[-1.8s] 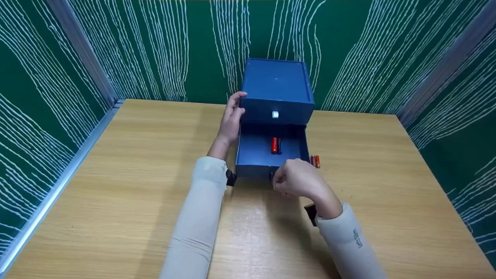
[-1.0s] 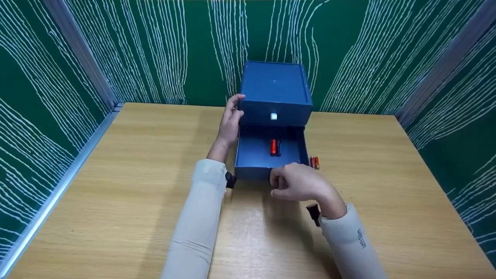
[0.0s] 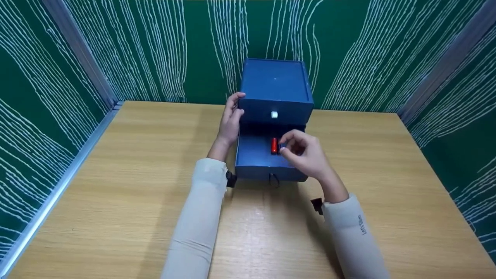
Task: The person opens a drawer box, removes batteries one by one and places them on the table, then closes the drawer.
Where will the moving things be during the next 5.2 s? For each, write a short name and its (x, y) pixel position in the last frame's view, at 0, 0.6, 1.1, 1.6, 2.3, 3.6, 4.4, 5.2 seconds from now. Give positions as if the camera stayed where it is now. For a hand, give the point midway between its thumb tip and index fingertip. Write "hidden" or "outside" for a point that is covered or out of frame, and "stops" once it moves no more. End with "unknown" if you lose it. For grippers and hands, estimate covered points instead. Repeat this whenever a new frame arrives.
left hand: (252, 101) (252, 101) (252, 101) (252, 101) (260, 91) (259, 94) stops

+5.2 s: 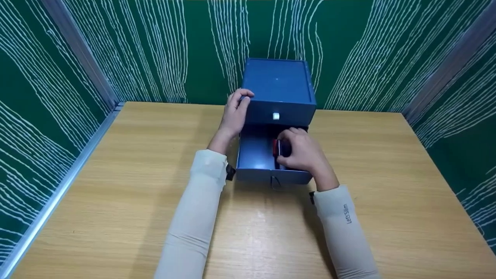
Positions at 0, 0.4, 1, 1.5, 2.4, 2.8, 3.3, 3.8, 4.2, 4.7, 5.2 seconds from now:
dark blue battery: (279, 148) (278, 147) (280, 142) (287, 141) (306, 138) (311, 138) (318, 138) (323, 140) (324, 141) (325, 143) (324, 146)
right hand: (288, 147) (288, 146) (289, 142) (297, 141) (316, 136) (321, 136) (327, 137) (332, 138) (334, 140) (335, 142) (334, 145)

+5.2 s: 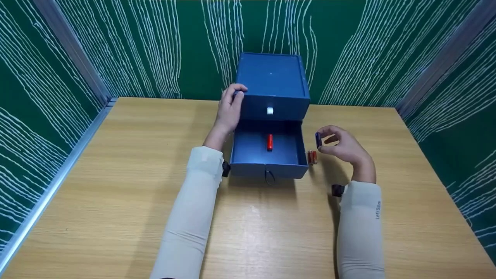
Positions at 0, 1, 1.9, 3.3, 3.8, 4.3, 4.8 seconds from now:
dark blue battery: (319, 140) (320, 149) (319, 153) (321, 156) stops
right hand: (328, 139) (329, 149) (329, 153) (330, 156) (331, 149) (331, 131) (315, 121)

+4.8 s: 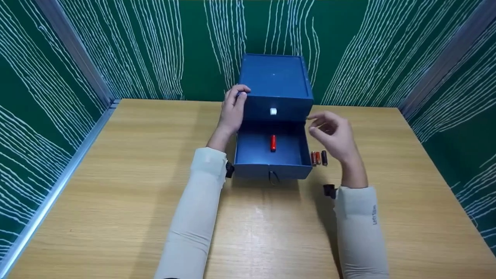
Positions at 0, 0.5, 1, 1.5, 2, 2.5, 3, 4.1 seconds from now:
right hand: (319, 122) (292, 126) (283, 136) (283, 141) stops

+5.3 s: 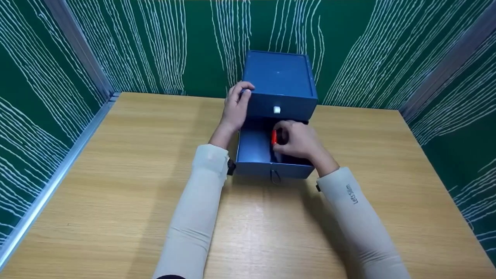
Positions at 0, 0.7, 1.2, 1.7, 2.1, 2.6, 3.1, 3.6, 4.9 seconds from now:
red battery: (274, 137) (274, 137) (276, 137) (277, 135) (279, 135) (282, 134) (285, 134) (289, 133) (304, 133)
right hand: (284, 137) (285, 137) (286, 137) (287, 135) (289, 134) (293, 134) (294, 134) (299, 133) (315, 133)

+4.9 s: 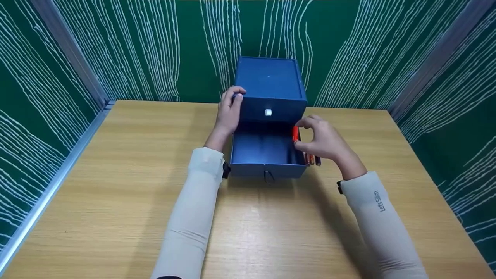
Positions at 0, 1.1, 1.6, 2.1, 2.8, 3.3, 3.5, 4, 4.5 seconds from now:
red battery: (295, 134) (306, 133) (308, 133) (311, 133) (315, 133) (317, 134) (318, 134) (318, 137) (318, 139)
right hand: (305, 133) (317, 133) (319, 133) (321, 132) (325, 133) (327, 134) (328, 135) (329, 137) (329, 139)

